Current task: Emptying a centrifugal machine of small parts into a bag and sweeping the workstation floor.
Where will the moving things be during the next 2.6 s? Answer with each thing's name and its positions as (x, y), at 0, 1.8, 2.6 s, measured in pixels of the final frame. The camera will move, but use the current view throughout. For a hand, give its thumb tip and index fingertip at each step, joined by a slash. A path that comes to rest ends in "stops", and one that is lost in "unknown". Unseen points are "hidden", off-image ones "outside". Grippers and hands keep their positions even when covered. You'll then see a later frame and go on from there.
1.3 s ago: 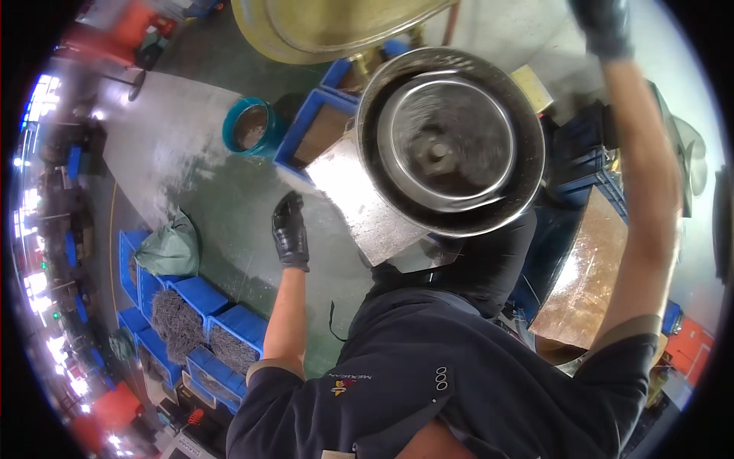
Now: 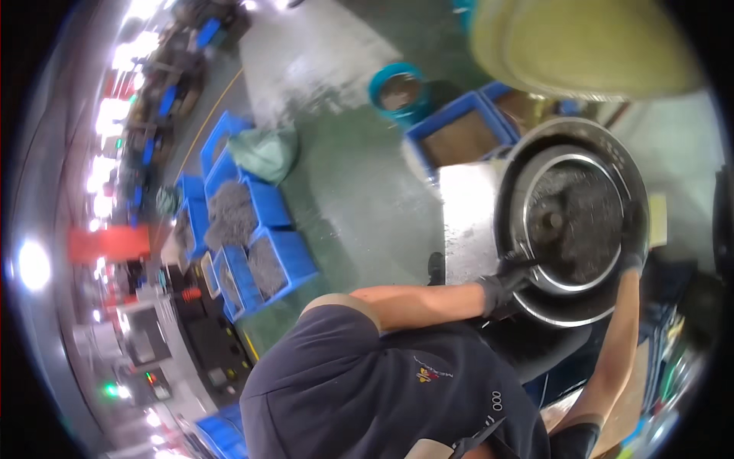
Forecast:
left hand: (543, 270)/(543, 269) (344, 306)/(346, 308) (270, 199)/(277, 198)
right hand: (635, 221)/(644, 212) (430, 238)/(441, 243) (401, 151)/(398, 159)

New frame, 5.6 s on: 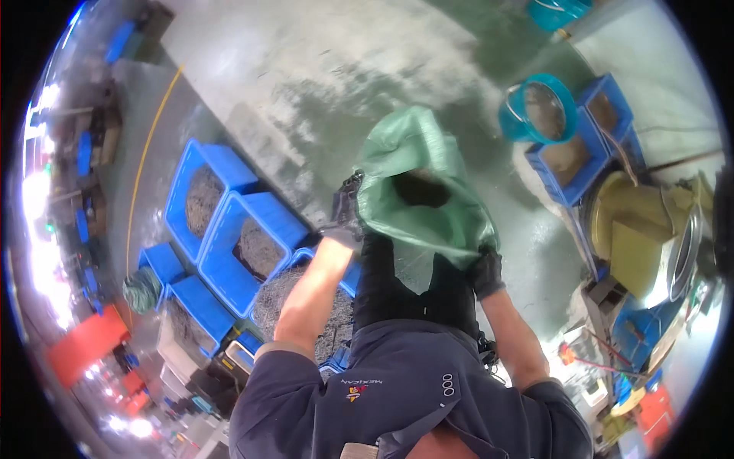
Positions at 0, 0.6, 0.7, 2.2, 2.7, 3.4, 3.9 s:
green woven sack: (422, 187) (440, 184) (446, 185) (496, 222) (478, 214) (498, 225) (491, 206)
left hand: (366, 188)/(366, 175) (415, 207)/(415, 186) (422, 207)/(423, 186) (490, 215)/(492, 198) (481, 255)/(476, 247) (475, 293)/(478, 274) (491, 210)/(470, 194)
right hand: (481, 245)/(474, 238) (498, 182)/(514, 175) (506, 184)/(512, 179) (544, 254)/(565, 243) (494, 219)/(495, 215) (559, 192)/(548, 192) (523, 184)/(517, 186)

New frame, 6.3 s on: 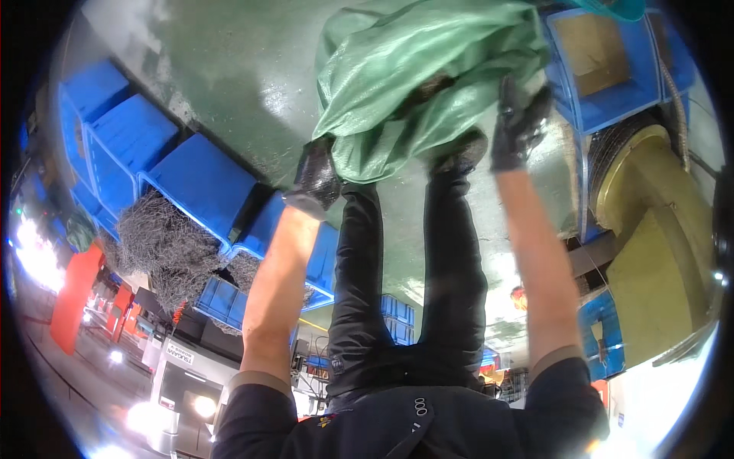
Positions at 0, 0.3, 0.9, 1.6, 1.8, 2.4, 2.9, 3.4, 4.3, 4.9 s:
green woven sack: (422, 83) (453, 80) (425, 100) (417, 95) (405, 104) (427, 102) (409, 106) (425, 106) (468, 106) (468, 106)
left hand: (348, 145)/(349, 130) (399, 142)/(400, 125) (350, 151)/(357, 136) (350, 157)/(356, 137) (336, 162)/(344, 149) (341, 157)/(343, 142) (336, 158)/(343, 142) (341, 140)/(354, 124) (310, 197)/(310, 183) (485, 279)/(485, 272)
right hand: (514, 97)/(542, 82) (486, 101)/(492, 95) (501, 128)/(521, 119) (486, 63)/(501, 31) (460, 22)/outside (528, 111)/(530, 105) (456, 139)/(454, 124) (481, 127)/(489, 109) (533, 251)/(533, 248) (532, 338)/(529, 339)

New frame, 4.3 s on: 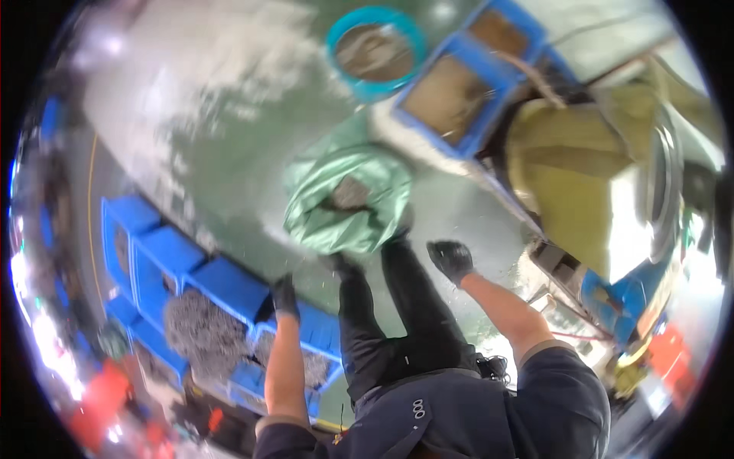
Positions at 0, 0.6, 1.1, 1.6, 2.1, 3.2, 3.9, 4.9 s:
perforated steel centrifuge basket: hidden (634, 161) (634, 161) (607, 145) (602, 144) (626, 163) (692, 199) (705, 220)
left hand: (288, 280)/(287, 273) (381, 268)/(381, 265) (608, 258)/(605, 249) (598, 191)/(599, 181) (585, 139)/(598, 146) (631, 133)/(625, 133) (705, 157)/(704, 164) unknown
right hand: (434, 250)/(437, 249) (525, 330)/(524, 333) (552, 303)/(553, 304) (578, 301)/(575, 301) (595, 303)/(591, 303) (651, 174)/(644, 172) unknown

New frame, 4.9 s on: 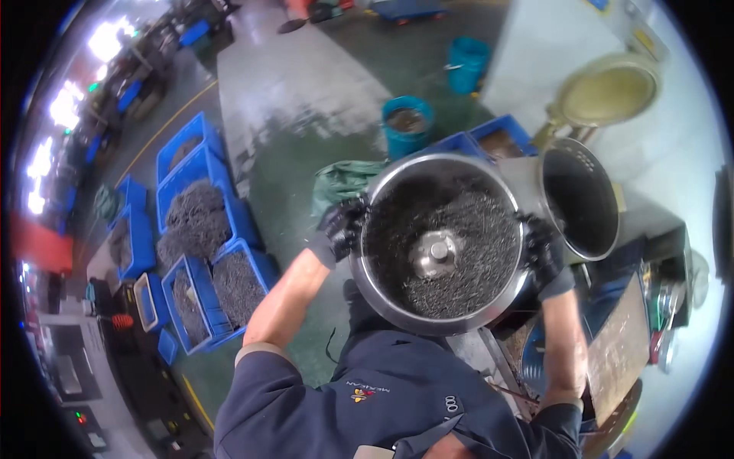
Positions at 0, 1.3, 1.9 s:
perforated steel centrifuge basket: (440, 244) (445, 202) (433, 196)
green woven sack: (342, 184) (374, 166) (374, 184)
left hand: (358, 200)/(368, 202) (383, 184)/(385, 175) (373, 219)/(377, 212)
right hand: (538, 220)/(527, 222) (505, 215)/(500, 214) (485, 203)/(478, 205)

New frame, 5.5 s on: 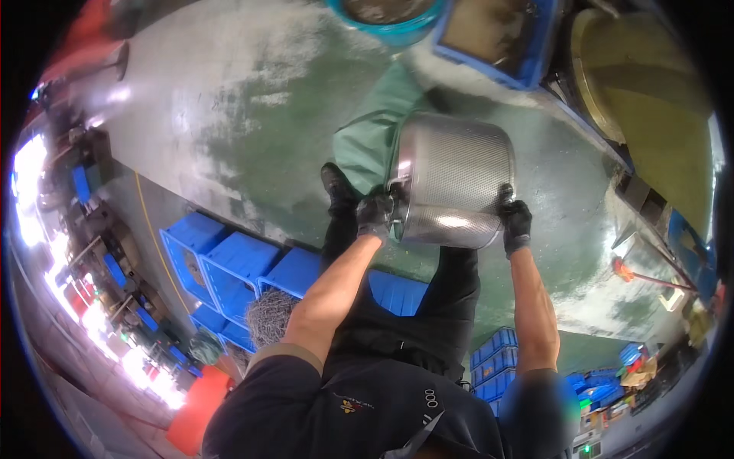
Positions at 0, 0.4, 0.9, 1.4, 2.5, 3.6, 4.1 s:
perforated steel centrifuge basket: (452, 180) (452, 185) (460, 188) (384, 181) (380, 206) (315, 234) (370, 236)
green woven sack: (373, 135) (377, 136) (380, 134) (372, 97) (416, 122) (407, 130) (418, 115)
left hand: (393, 198)/(390, 197) (390, 188)/(384, 179) (401, 182)/(402, 175) (328, 188)/(334, 184) unknown
right hand: (515, 204)/(511, 210) (496, 206)/(497, 212) (508, 219)/(502, 216) (415, 235)/(414, 228) (443, 174)/(439, 171) (435, 189)/(427, 193) (468, 205)/(458, 204)

